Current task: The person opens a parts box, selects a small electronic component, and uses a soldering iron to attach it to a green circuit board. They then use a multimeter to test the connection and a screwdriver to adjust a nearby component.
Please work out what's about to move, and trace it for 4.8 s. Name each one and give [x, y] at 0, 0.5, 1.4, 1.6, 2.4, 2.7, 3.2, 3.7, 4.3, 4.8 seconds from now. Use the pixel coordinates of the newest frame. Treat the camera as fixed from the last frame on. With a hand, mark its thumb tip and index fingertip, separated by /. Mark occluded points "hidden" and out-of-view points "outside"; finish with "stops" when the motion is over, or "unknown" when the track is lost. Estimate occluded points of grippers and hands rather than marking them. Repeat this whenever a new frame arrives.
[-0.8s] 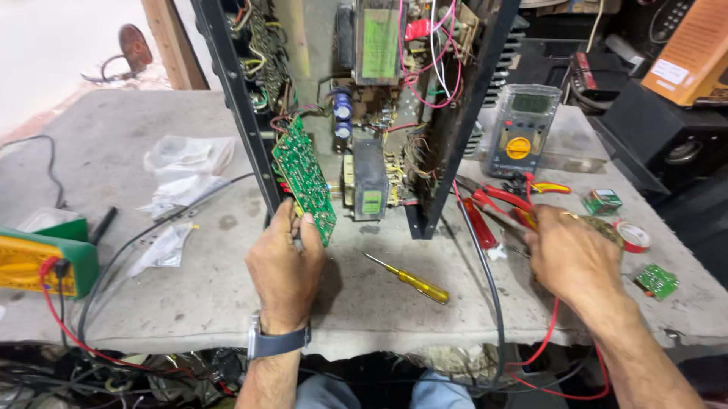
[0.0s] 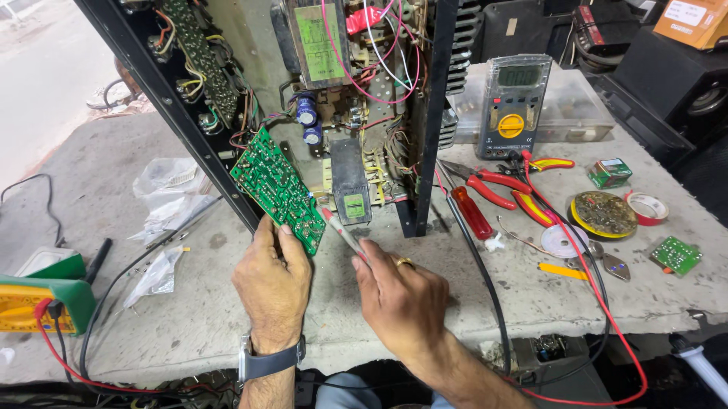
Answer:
red and grey multimeter probe: [346, 236] [327, 223] [329, 221] [331, 225] [322, 228] [320, 226] [327, 230] [324, 232] [373, 302] [373, 295]
yellow-handled screwdriver: [423, 289] [423, 289] [423, 289] [423, 289] [423, 289] [423, 289] [423, 289] [423, 289] [423, 289] [383, 275]
right hand: [357, 263]/[363, 241] [338, 252]/[342, 230] [337, 255]/[341, 233] [340, 257]/[342, 234] [339, 255]/[340, 234] [338, 254]/[340, 233] [339, 259]/[342, 234] [341, 256]/[342, 236] [405, 320]/[403, 301] [400, 289]/[402, 260]

